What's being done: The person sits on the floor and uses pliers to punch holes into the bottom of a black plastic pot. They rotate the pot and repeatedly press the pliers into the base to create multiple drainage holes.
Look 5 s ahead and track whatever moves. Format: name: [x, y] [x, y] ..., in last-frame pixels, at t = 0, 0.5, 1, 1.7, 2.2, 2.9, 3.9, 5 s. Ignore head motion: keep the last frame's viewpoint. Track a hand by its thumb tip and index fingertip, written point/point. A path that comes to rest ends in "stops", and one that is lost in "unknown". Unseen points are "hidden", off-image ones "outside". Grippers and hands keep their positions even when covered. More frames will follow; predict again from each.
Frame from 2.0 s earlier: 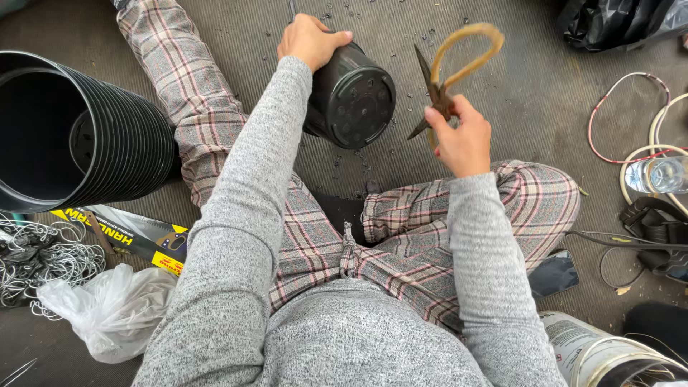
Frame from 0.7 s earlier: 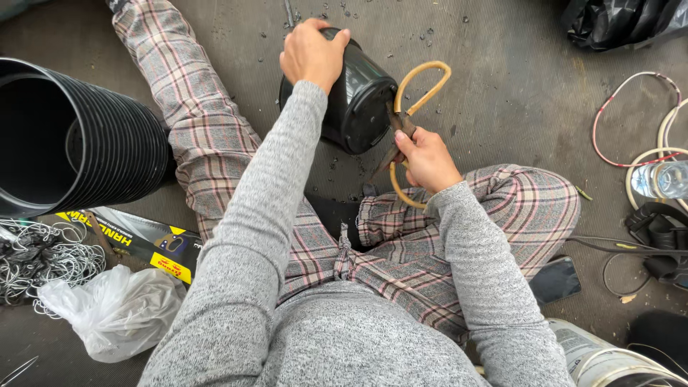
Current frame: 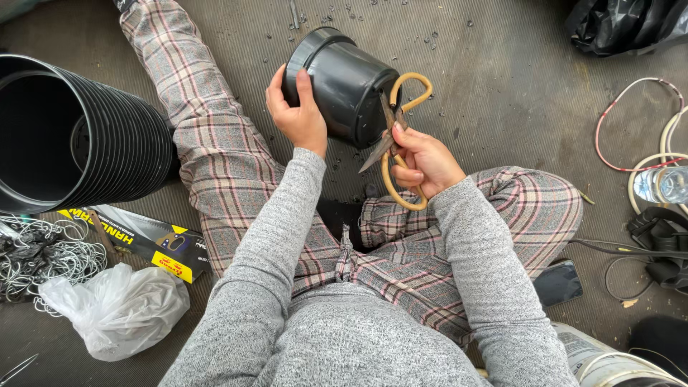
black plastic pot: [342, 88] [337, 92] [343, 95] [348, 98] [345, 92] [344, 91] [365, 63] [370, 75]
scissors with tan loop handles: [392, 127] [384, 129] [394, 140] [386, 138] [400, 139] [405, 132] [411, 112] [387, 142]
left hand: [301, 73]/[284, 66] [329, 54]/[331, 35] [354, 63]/[338, 41] [359, 63]/[343, 46] [360, 48]/[347, 31] [351, 49]/[338, 33] [361, 39]/[334, 6] [381, 39]/[380, 32]
right hand: [399, 124]/[392, 139] [384, 136]/[384, 140] [409, 135]/[391, 156] [380, 155]/[385, 157] [395, 154]/[405, 148] [400, 147]/[403, 157] [424, 107]/[405, 141] [387, 152]/[391, 161]

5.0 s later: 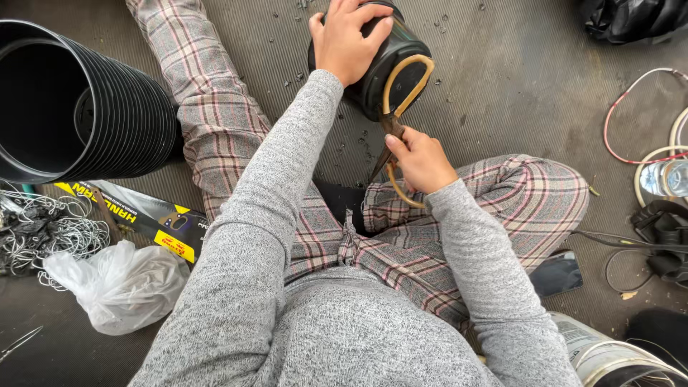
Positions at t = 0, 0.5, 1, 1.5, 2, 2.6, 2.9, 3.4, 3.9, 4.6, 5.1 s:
black plastic pot: [376, 57] [360, 56] [363, 54] [364, 57] [367, 62] [377, 62] [353, 57] [356, 57] [358, 56] [353, 58] [374, 57]
scissors with tan loop handles: [391, 127] [388, 127] [395, 123] [394, 125] [403, 135] [406, 131] [394, 114] [389, 120] [399, 113] [403, 116] [450, 93]
left hand: [389, 19]/[388, 11] [346, 16]/[345, 4] [354, 11]/[354, 0] [356, 17]/[355, 3] [375, 40]/[374, 22] [390, 42]/[387, 23] [341, 52]/[324, 28] unknown
right hand: [391, 137]/[394, 146] [398, 122]/[383, 154] [392, 138]/[396, 150] [391, 139]/[396, 149] [399, 147]/[405, 157] [402, 134]/[401, 154] [398, 114]/[388, 137] [390, 132]/[402, 132] [395, 119]/[392, 135] [409, 107]/[391, 138] [439, 87]/[444, 100]

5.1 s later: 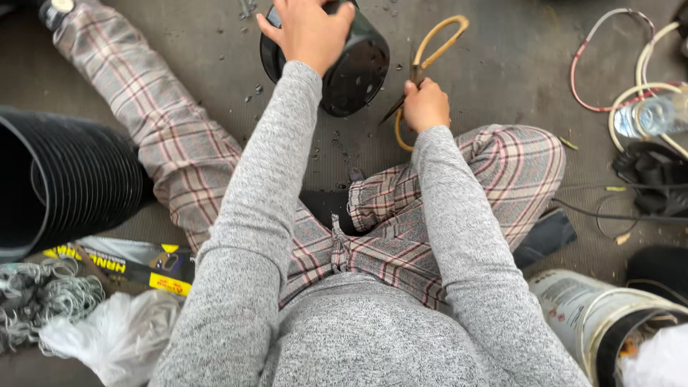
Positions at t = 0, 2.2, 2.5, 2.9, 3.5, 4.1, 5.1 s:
black plastic pot: [331, 56] [352, 71] [348, 71] [337, 62] [317, 52] [319, 51] [332, 58]
scissors with tan loop handles: [415, 77] [418, 98] [418, 98] [418, 100] [424, 74] [393, 101] [393, 116]
left hand: [354, 17]/[343, 6] [396, 74]/[391, 58] [393, 76]/[387, 57] [376, 41]/[361, 26] outside [331, 4]/outside [373, 36]/[356, 19]
right hand: [403, 74]/[410, 85] [607, 320]/[649, 351] [406, 201]/[418, 197] [398, 141]/[424, 127] [407, 69]/[406, 91] [384, 112]/[388, 116] [391, 129]/[408, 128]

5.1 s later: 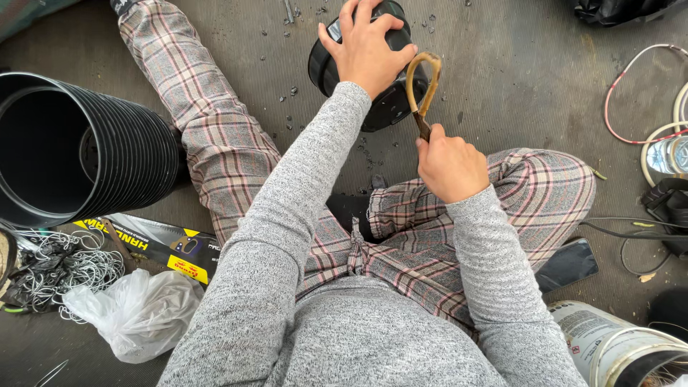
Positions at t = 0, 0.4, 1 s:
scissors with tan loop handles: [423, 127] [418, 125] [401, 120]
right hand: [419, 140]/[436, 140] [414, 127]/[427, 148] [402, 117]/[398, 152]

